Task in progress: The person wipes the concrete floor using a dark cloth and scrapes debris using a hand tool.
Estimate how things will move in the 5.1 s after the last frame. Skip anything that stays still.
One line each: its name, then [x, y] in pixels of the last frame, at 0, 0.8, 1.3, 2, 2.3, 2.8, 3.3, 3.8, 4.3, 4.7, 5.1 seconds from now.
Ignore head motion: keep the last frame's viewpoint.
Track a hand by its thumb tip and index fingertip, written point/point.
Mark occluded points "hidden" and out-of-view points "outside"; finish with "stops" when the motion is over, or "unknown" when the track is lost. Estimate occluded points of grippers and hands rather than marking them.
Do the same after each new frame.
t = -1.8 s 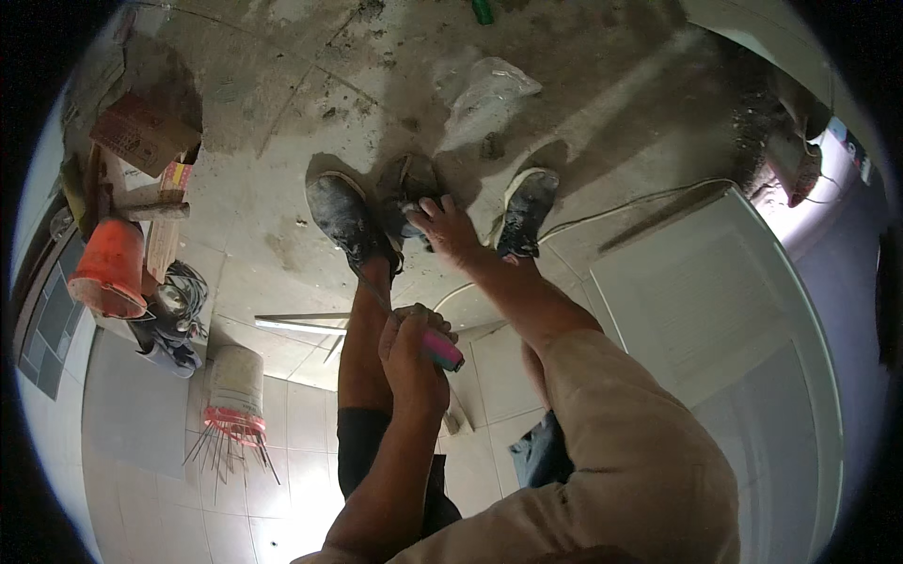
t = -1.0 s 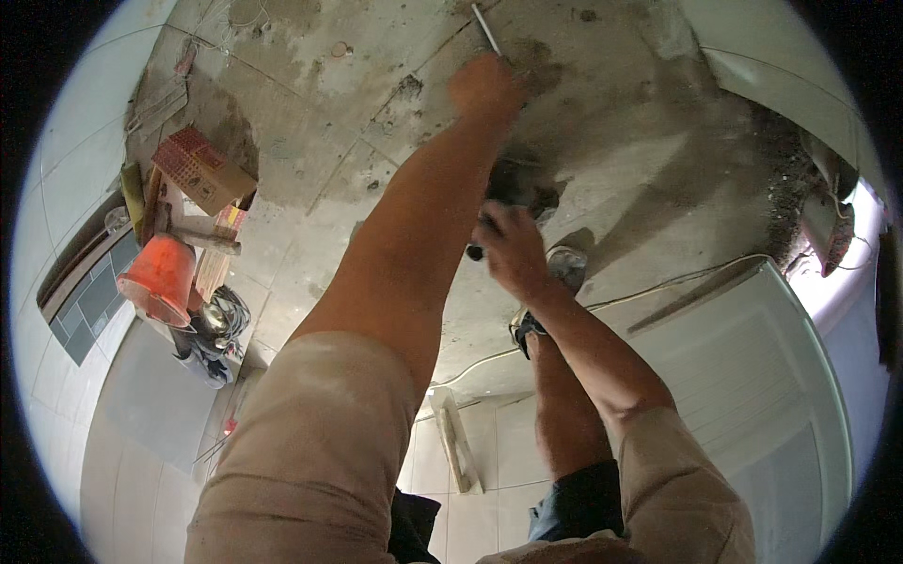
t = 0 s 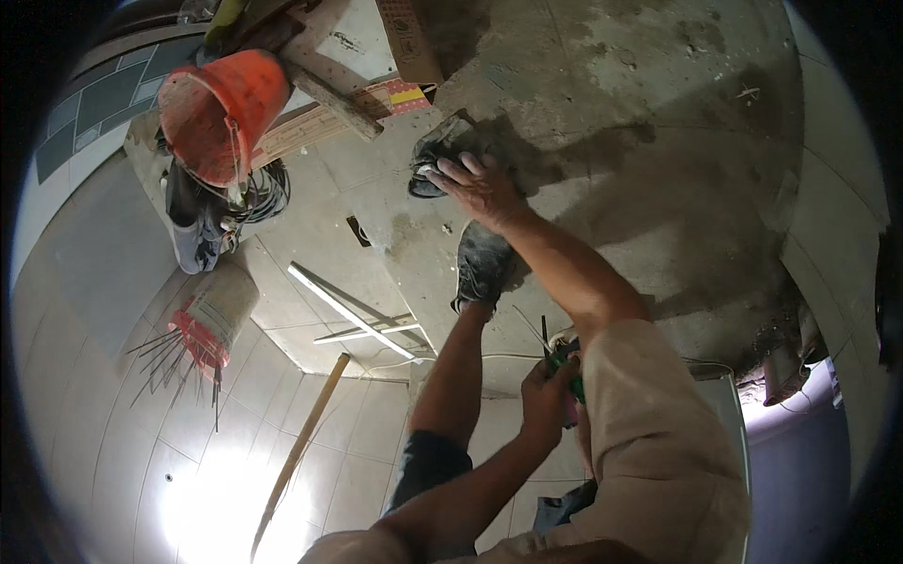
dark cloth: [442, 152] [531, 19] [499, 162] [390, 174] [427, 144] [734, 180] [707, 164] stops
green-handled screwdriver: [563, 369] [560, 349] [550, 353] [571, 373] [539, 375] [533, 327] [567, 144] [446, 33] hidden hidden hidden
pink-handled hand tool: [570, 412] [565, 397] [563, 396] [553, 402] [549, 404] [526, 366] [566, 239] [473, 103] hidden hidden hidden
white string line with spool: hidden hidden hidden hidden hidden outside outside outside [817, 478] hidden hidden
left hand: [571, 366]/[573, 370] [571, 344]/[569, 347] [557, 340]/[557, 345] [575, 369]/[578, 372] [544, 364]/[548, 360] [541, 323]/[543, 315] [572, 139]/[570, 150] [454, 30]/[502, 41] unknown
right hand: [462, 188]/[431, 173] [548, 18]/outside [509, 200]/[472, 184] [436, 204]/[415, 201] [466, 171]/[452, 164] [760, 177]/[765, 160] outside outside [799, 469]/[798, 455] unknown

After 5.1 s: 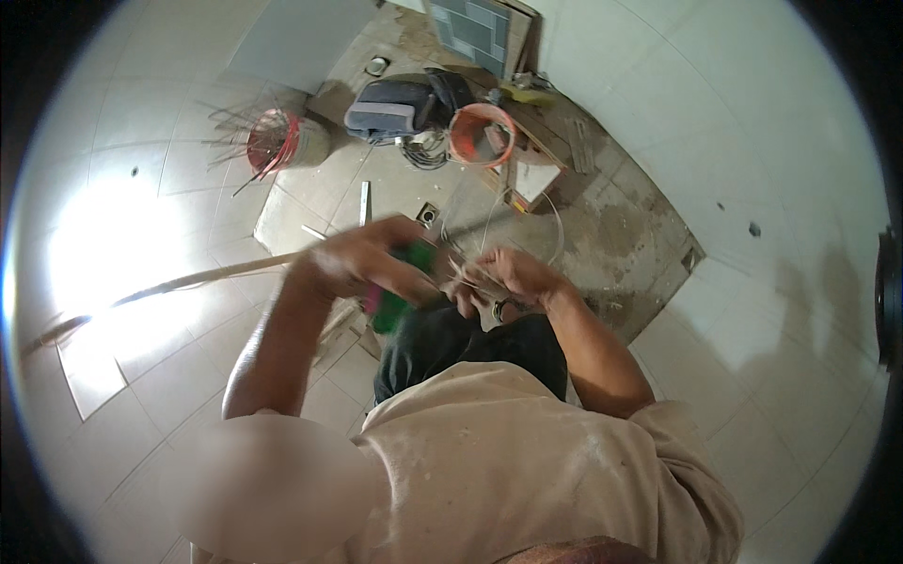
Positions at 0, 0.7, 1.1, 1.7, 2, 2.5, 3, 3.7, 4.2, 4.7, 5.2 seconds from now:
green-handled screwdriver: [402, 282] [335, 194] [319, 162] [376, 131] [359, 151] [380, 130] hidden hidden hidden hidden hidden
pink-handled hand tool: [372, 299] [317, 205] [305, 178] [337, 156] [348, 149] [370, 130] hidden hidden hidden hidden hidden
white string line with spool: [477, 279] [418, 174] [404, 149] [375, 174] [372, 136] [368, 116] [351, 81] hidden hidden hidden hidden
orange bucket: [483, 135] [483, 135] [483, 135] [483, 135] [483, 135] [483, 135] [483, 135] [483, 135] [483, 135] [491, 142] [438, 62]
left hand: [418, 299]/[425, 293] [337, 181]/[351, 188] [327, 153]/[331, 155] [385, 127]/[382, 123] [370, 146]/[366, 150] [386, 119]/[386, 127] [383, 101]/[387, 100] [385, 68]/[389, 87] [362, 105]/[365, 98] [378, 113]/[383, 98] [341, 209]/[343, 196]
right hand: [477, 265]/[464, 278] [375, 188]/[372, 195] [426, 153]/[422, 167] [392, 183]/[386, 188] [390, 145]/[382, 151] [384, 124]/[376, 128] [372, 94]/[363, 99] [376, 85]/[389, 82] [400, 92]/[405, 101] [482, 164]/[492, 173] [435, 84]/[439, 86]

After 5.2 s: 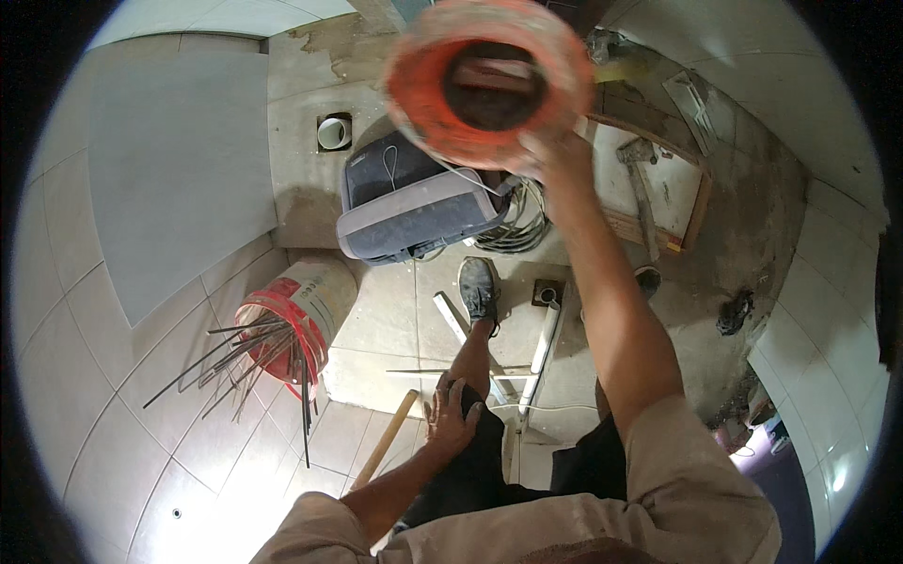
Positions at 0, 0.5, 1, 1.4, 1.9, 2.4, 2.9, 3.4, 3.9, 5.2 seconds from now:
dark cloth: [734, 312] [734, 312] [734, 312] [734, 312] [734, 312] [734, 312] [734, 312] [737, 303] [726, 298] [755, 246]
orange bucket: [490, 82] [392, 77] stops
wooden-handled mallet: [642, 190] [642, 190] [644, 176] [604, 185] [599, 199] stops
left hand: [476, 406]/[461, 381] [472, 401]/[462, 377] [477, 393]/[473, 374] [495, 395]/[489, 379] [506, 398]/[499, 385] [493, 394]/[486, 384] [488, 381]/[483, 372] [603, 297]/[593, 287] [724, 331]/[715, 327] [722, 363]/[720, 348]
right hand: [523, 137]/[524, 133] [437, 102]/[445, 91] [631, 210]/[644, 196] [592, 212]/[602, 194] [651, 158]/[652, 147] [601, 176]/[600, 167] [712, 320]/[718, 317] [729, 307]/[737, 306] [720, 308]/[726, 300] [740, 250]/[746, 237]

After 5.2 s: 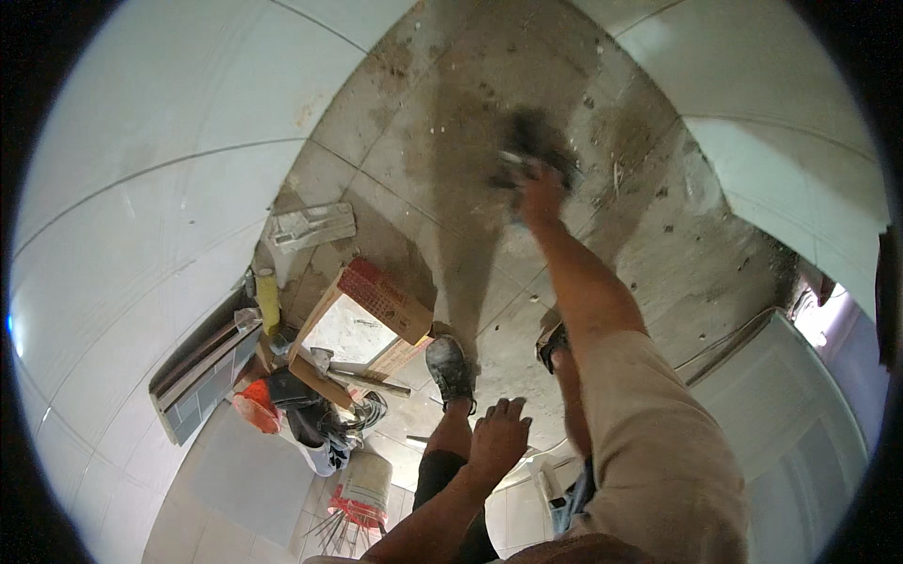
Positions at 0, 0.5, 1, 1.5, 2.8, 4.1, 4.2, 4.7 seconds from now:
dark cloth: [533, 158] [367, 112] [438, 61] [448, 24] [634, 99] [679, 176] [681, 145] [697, 190]
left hand: [528, 421]/[520, 403] [622, 374]/[608, 350] [552, 344]/[530, 329] [552, 324]/[529, 302] [560, 325]/[550, 312] [545, 339]/[536, 323] [547, 339]/[540, 325] [550, 331]/[541, 318]
right hand: [523, 191]/[514, 168] [368, 154]/[349, 133] [440, 83]/[443, 64] [455, 33]/[466, 15] [635, 114]/[648, 107] [666, 186]/[674, 178] [652, 153]/[665, 143] [688, 185]/[693, 180]

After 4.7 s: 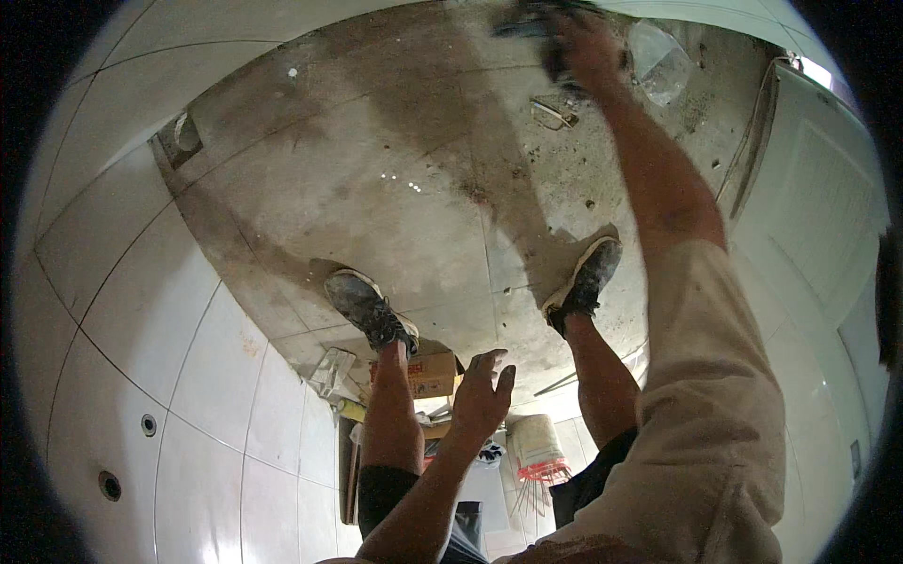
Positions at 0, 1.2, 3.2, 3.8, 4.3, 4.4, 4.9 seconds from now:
dark cloth: [553, 31] [522, 225] [510, 352] [540, 359] [578, 353] [611, 334] [537, 352]
left hand: [504, 370]/[496, 354] [498, 353]/[489, 339] [458, 372]/[439, 345] [477, 359]/[464, 332] [521, 360]/[506, 334] [533, 367]/[521, 344] [466, 398]/[444, 365]
right hand: [540, 32]/[542, 15] [540, 231]/[526, 213] [514, 350]/[506, 368] [539, 342]/[535, 348] [587, 347]/[586, 354] [609, 315]/[609, 322] [544, 338]/[544, 343]

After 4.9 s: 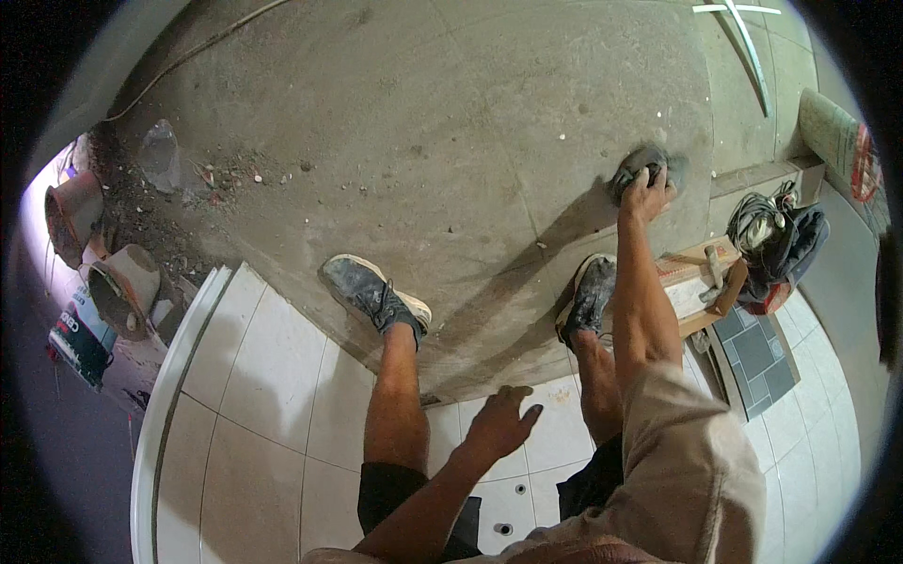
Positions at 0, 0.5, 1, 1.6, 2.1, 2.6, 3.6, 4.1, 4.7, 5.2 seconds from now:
dark cloth: [643, 172] [472, 197] [315, 146] [233, 184] [339, 120] [286, 64] hidden hidden [188, 68] [126, 220]
left hand: [536, 408]/[521, 390] [529, 436]/[516, 417] [539, 440]/[529, 418] [550, 421]/[541, 392] [534, 429]/[525, 378] [404, 297]/[399, 283] [261, 265]/[262, 253] [246, 229]/[247, 225] [229, 78]/[275, 69] [133, 103]/[170, 98]
right hand: [622, 158]/[638, 148] [480, 225]/[486, 192] [311, 200]/[310, 160] [254, 192]/[240, 188] [317, 136]/[338, 111] [260, 72]/[274, 54] [162, 227]/[152, 231] [126, 210]/[120, 211] [190, 120]/[195, 96] [130, 220]/[125, 220]

